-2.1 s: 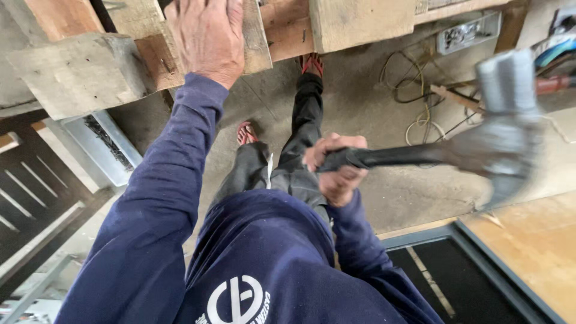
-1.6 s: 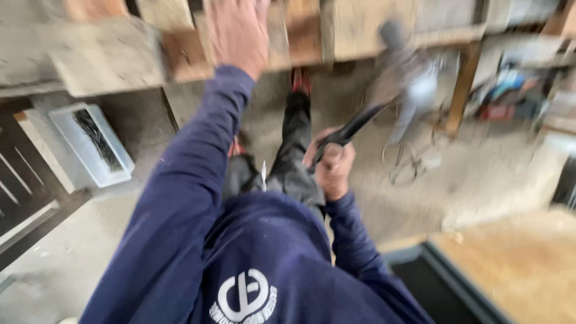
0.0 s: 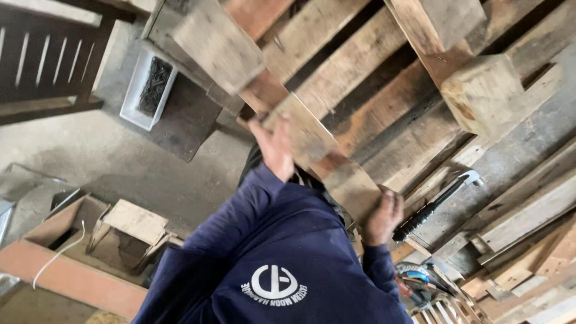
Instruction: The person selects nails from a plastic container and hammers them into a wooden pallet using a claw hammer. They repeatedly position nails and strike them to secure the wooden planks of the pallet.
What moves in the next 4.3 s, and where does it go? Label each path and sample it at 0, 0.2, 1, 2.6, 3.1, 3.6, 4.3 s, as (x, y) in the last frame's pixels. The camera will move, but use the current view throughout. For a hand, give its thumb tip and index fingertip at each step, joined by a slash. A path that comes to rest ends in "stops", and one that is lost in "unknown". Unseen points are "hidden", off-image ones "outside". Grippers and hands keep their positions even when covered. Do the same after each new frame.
wooden pallet: (378, 76) (344, 34) outside (420, 5) outside outside (459, 53)
left hand: (281, 120)/(267, 114) (219, 1)/outside (422, 14)/(411, 15) (353, 101)/(366, 48) outside (443, 89)/(469, 37) (394, 110)/(426, 61)
right hand: (389, 192)/(380, 187) (305, 132)/(315, 119) (439, 19)/(439, 2) (407, 24)/outside unknown

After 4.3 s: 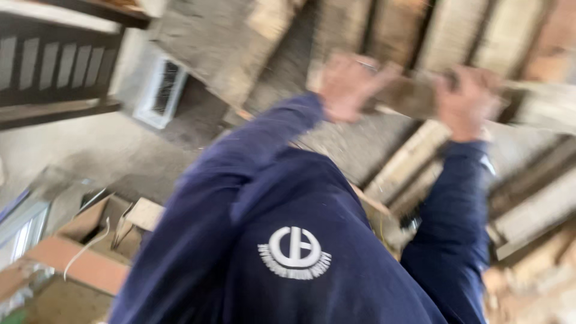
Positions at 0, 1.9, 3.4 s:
claw hammer with black handle: (429, 183) (429, 183) (436, 271)
wooden pallet: (441, 45) (382, 163) (385, 162)
left hand: (370, 118)/(398, 63) (385, 209)/(393, 182) (435, 187)/(423, 179)
right hand: (434, 84)/(453, 75) (474, 245)/(489, 240) (387, 261)/(390, 265)

